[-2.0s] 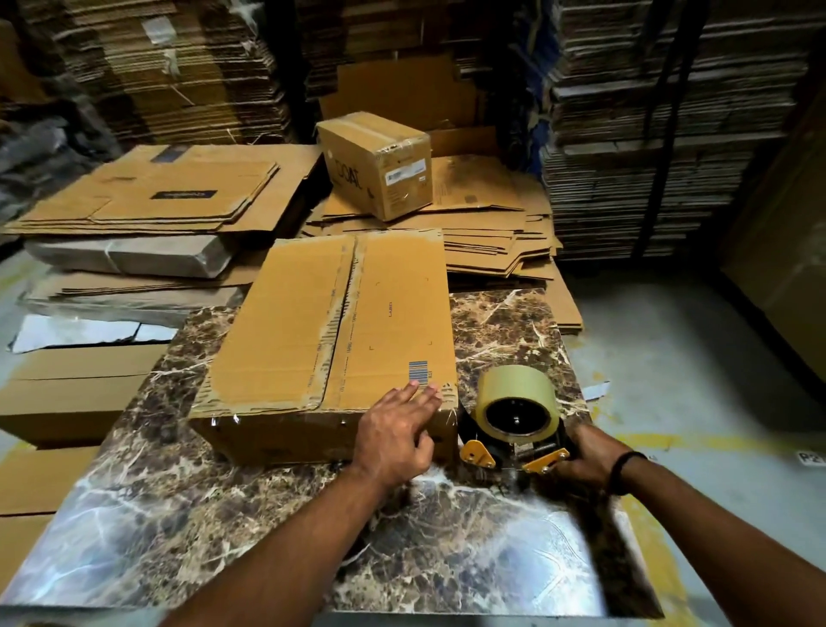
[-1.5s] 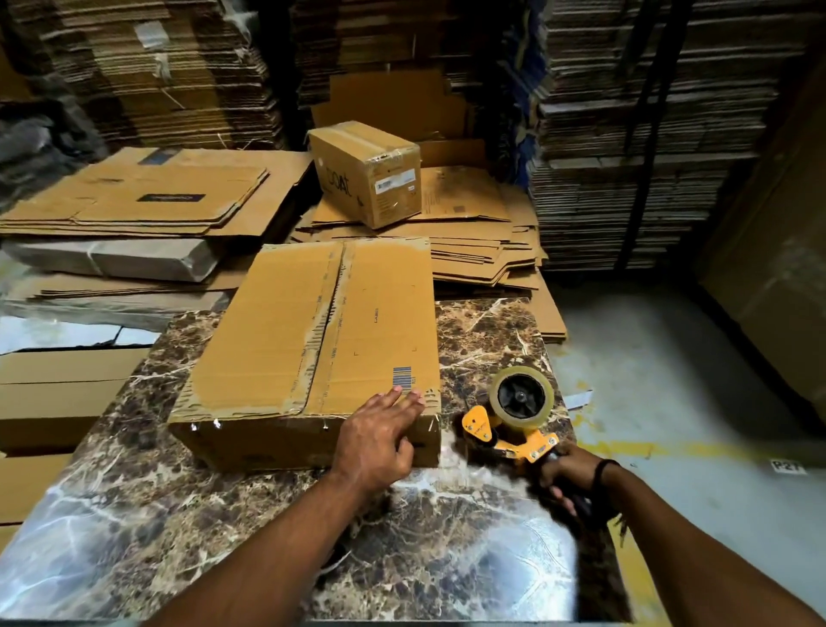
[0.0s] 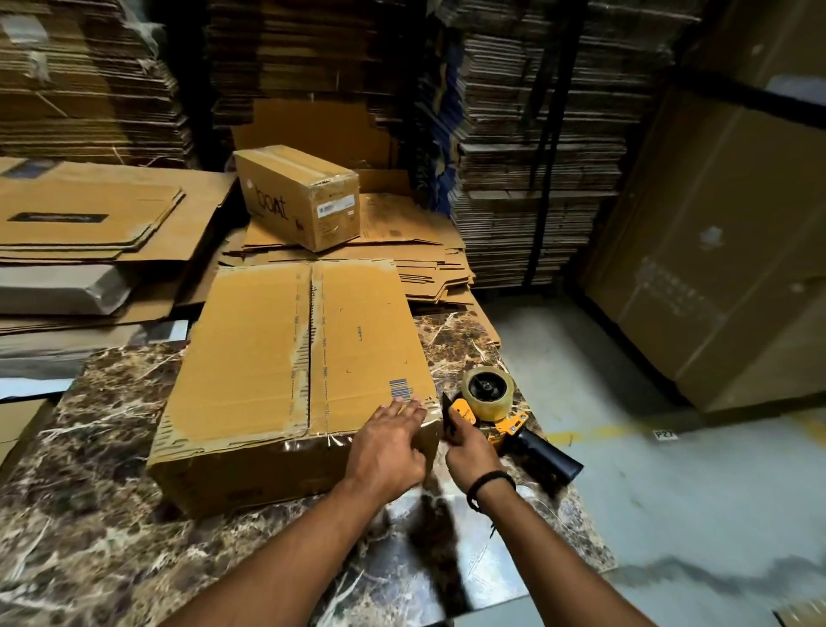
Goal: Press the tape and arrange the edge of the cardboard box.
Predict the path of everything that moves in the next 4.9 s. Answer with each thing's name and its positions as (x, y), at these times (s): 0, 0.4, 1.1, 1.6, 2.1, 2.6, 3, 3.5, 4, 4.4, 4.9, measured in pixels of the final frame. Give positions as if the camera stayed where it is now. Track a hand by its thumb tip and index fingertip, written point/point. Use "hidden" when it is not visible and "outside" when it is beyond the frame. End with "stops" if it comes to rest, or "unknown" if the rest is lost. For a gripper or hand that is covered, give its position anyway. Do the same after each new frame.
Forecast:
left hand: (422, 443)/(427, 393) (392, 440)/(392, 398) (307, 442)/(295, 413) (205, 460)/(205, 440) (218, 499)/(159, 472) (156, 471)/(160, 471) (164, 471)/(154, 438) (202, 459)/(161, 448) (215, 449)/(184, 428) (247, 449)/(233, 431) (278, 446)/(264, 428)
right hand: (454, 455)/(443, 401) (445, 431)/(433, 392) (366, 465)/(340, 408) (314, 474)/(281, 414) (311, 474)/(280, 412) (315, 473)/(282, 412) (283, 470)/(281, 414) (218, 448)/(278, 421) (239, 441)/(281, 410) (264, 443)/(296, 407) (296, 442)/(329, 409)

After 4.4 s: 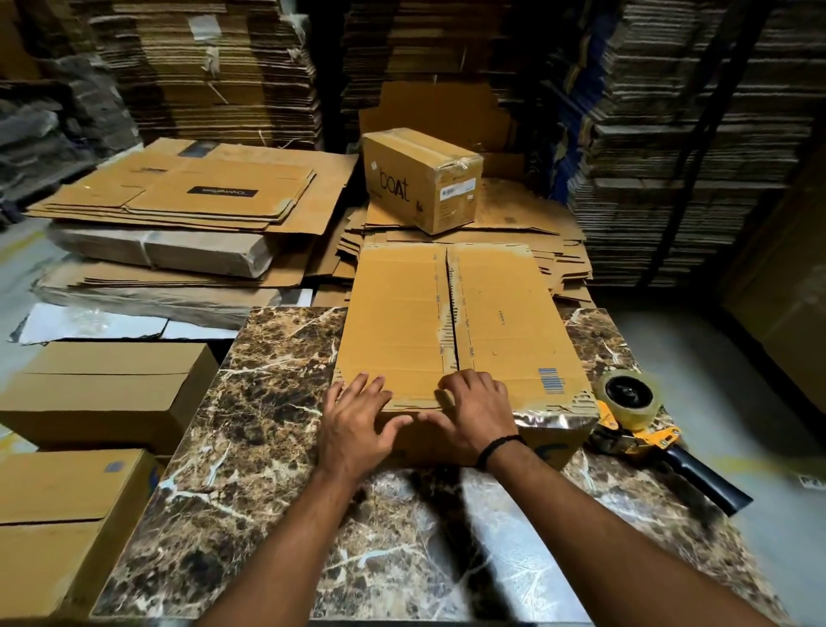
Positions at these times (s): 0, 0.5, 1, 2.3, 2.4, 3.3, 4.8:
left hand: (406, 414)/(390, 395) (436, 417)/(417, 398) (460, 414)/(452, 399) (459, 416)/(452, 395) (459, 415)/(453, 395) (474, 409)/(454, 399) (489, 409)/(494, 377)
right hand: (421, 411)/(445, 383) (453, 416)/(477, 389) (491, 447)/(467, 404) (550, 462)/(572, 404) (581, 421)/(621, 382) (586, 428)/(598, 401) (552, 408)/(552, 368)

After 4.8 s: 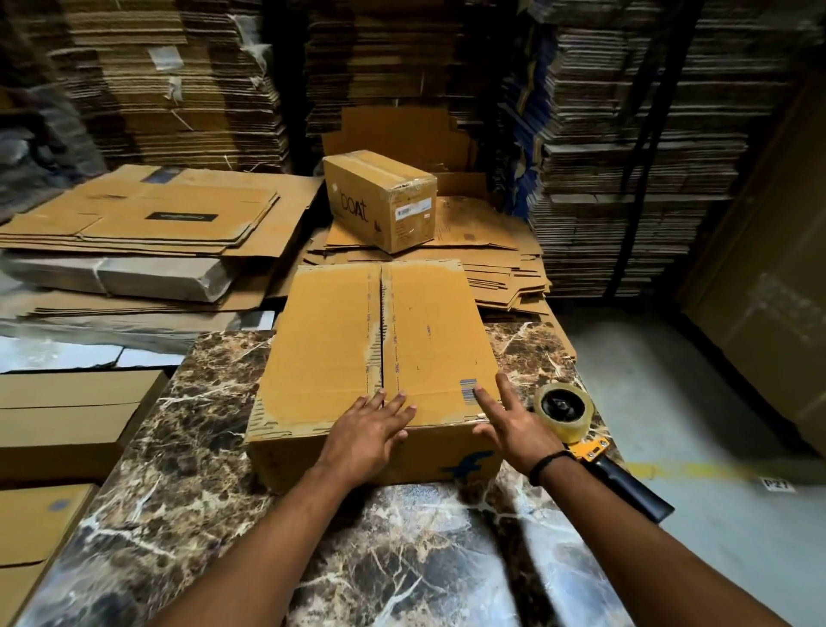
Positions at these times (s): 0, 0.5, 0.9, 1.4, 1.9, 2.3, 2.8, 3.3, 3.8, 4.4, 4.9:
large brown cardboard box: (379, 359) (379, 359) (375, 362) (334, 388) (329, 400) (336, 401) (331, 407) (345, 404) (330, 405) (346, 403) (350, 401)
left hand: (408, 430)/(415, 397) (388, 434)/(429, 400) (366, 430)/(374, 398) (256, 452)/(272, 417) (277, 444)/(281, 419) (306, 447)/(296, 417) (261, 416)/(249, 382) (330, 523)/(340, 428) (304, 510)/(317, 413) (238, 486)/(259, 428) (331, 464)/(332, 434)
right hand: (471, 426)/(476, 385) (455, 431)/(471, 407) (456, 410)/(479, 367) (359, 491)/(383, 452) (356, 453)/(371, 416) (441, 356)/(465, 323) (433, 419)/(466, 399) (451, 400)/(470, 364) (431, 392)/(458, 357) (405, 433)/(450, 400) (463, 366)/(493, 342)

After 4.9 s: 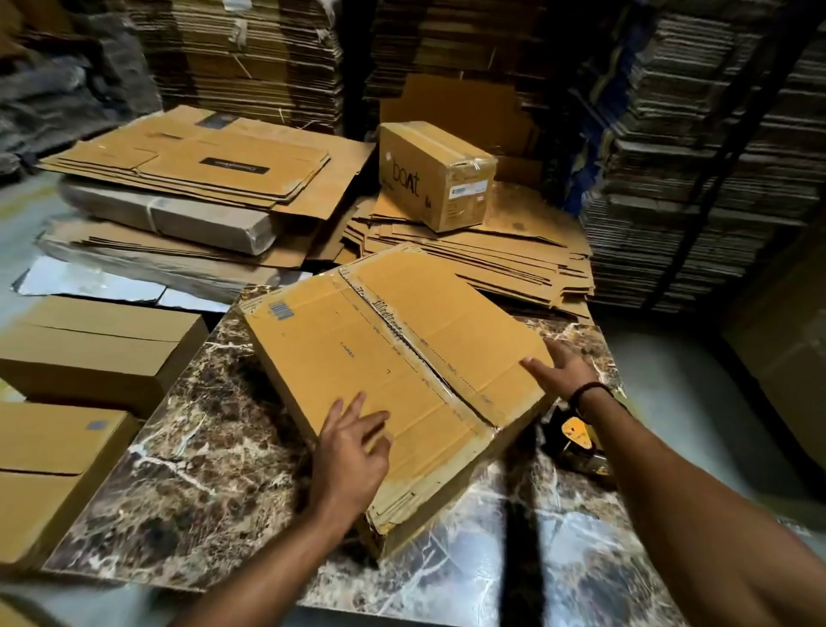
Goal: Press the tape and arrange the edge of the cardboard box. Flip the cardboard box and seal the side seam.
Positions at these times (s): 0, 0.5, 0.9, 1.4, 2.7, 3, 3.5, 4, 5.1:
large brown cardboard box: (400, 375) (428, 364) (435, 364) stops
yellow and black tape gun: (589, 445) (589, 445) (589, 445) (589, 445) (630, 450) (643, 451) (672, 365) (426, 350) (255, 396)
left hand: (385, 435)/(388, 405) (351, 375)/(351, 358) (423, 398)/(411, 380) (427, 450)/(411, 423) (483, 419)/(435, 391) (479, 423)/(436, 390) (473, 422)/(438, 393) (352, 386)/(355, 371) (277, 453)/(274, 442)
right hand: (521, 358)/(551, 338) (527, 423)/(557, 414) (475, 416)/(488, 404) (441, 450)/(464, 420) (625, 500)/(635, 490) (620, 499)/(626, 503) (613, 407)/(633, 420) (427, 415)/(431, 415) (341, 427)/(339, 418)

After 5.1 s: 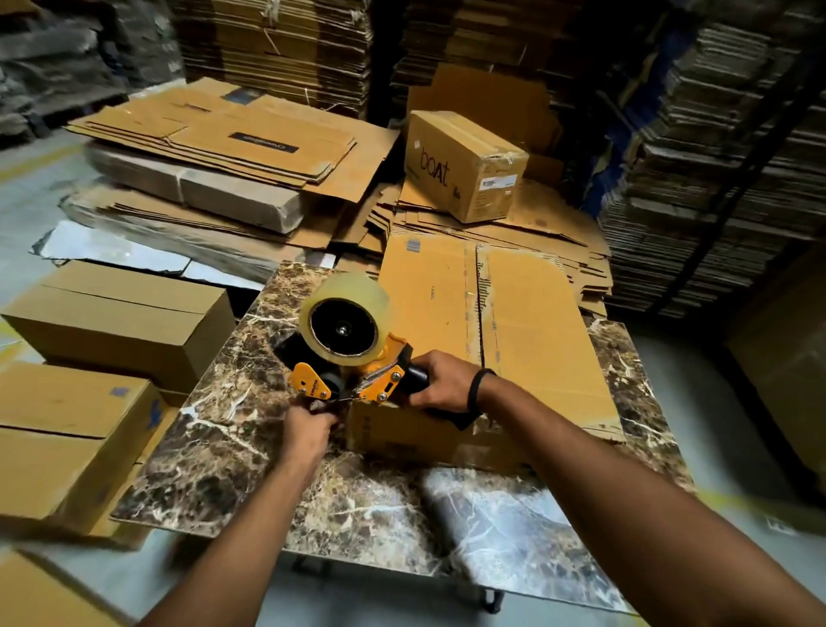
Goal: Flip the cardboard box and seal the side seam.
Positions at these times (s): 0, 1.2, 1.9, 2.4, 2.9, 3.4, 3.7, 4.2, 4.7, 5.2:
yellow and black tape gun: (354, 358) (369, 364) (453, 378) (453, 380) (544, 395) (546, 396) (612, 417) (613, 416) (672, 435) (677, 433)
left hand: (336, 421)/(333, 411) (337, 430)/(351, 429) (369, 429)/(337, 385) (358, 420)/(369, 394) (386, 418)/(393, 387) (402, 432)/(430, 394) (404, 427)/(429, 390) (476, 447)/(497, 407) (498, 433)/(499, 399) (485, 433)/(515, 406)
right hand: (408, 397)/(411, 388) (431, 397)/(427, 387) (513, 411)/(513, 405) (506, 413)/(512, 403) (599, 430)/(607, 419) (604, 433)/(610, 427) (672, 456)/(672, 444) (667, 462)/(676, 456) (725, 482)/(744, 483) (734, 484)/(744, 485)

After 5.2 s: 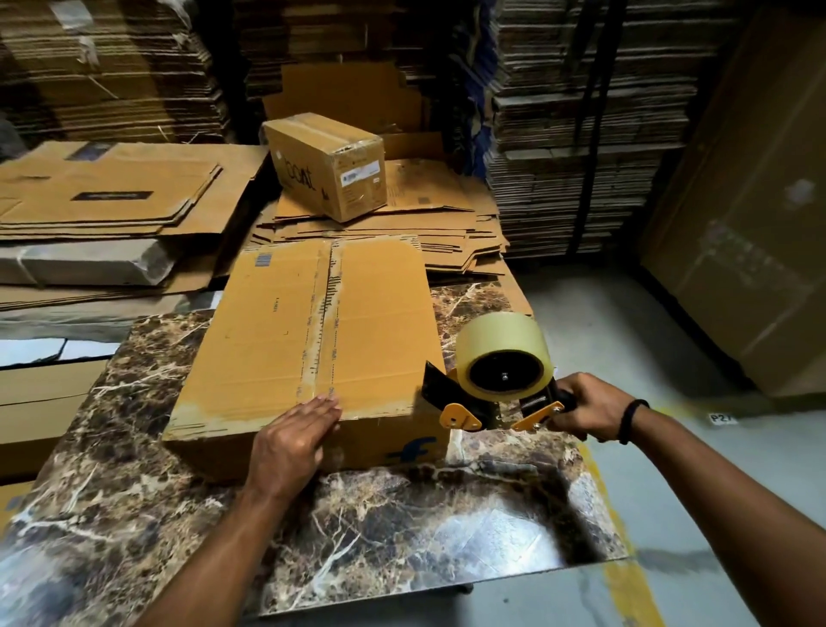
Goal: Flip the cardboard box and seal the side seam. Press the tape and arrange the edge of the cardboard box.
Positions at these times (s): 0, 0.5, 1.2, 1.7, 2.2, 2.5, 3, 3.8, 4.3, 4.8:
yellow and black tape gun: (502, 388) (513, 390) (523, 396) (548, 400) (512, 433) (510, 417) (502, 408) (518, 407) stops
left hand: (313, 447)/(333, 411) (412, 439)/(392, 402) (412, 454)/(434, 400) (415, 450)/(441, 402) (419, 448)/(438, 400) (416, 444)/(436, 401) (418, 443)/(437, 396) (421, 445)/(439, 396) (441, 440)/(438, 392) (431, 461)/(439, 389)
right hand: (554, 424)/(561, 421) (549, 434)/(555, 431) (552, 442)/(545, 436) (579, 442)/(579, 442) (521, 492)/(505, 477) (535, 480)/(538, 477) (552, 434)/(562, 425) (553, 463)/(570, 467) (529, 445)/(542, 450) (430, 459)/(448, 388)

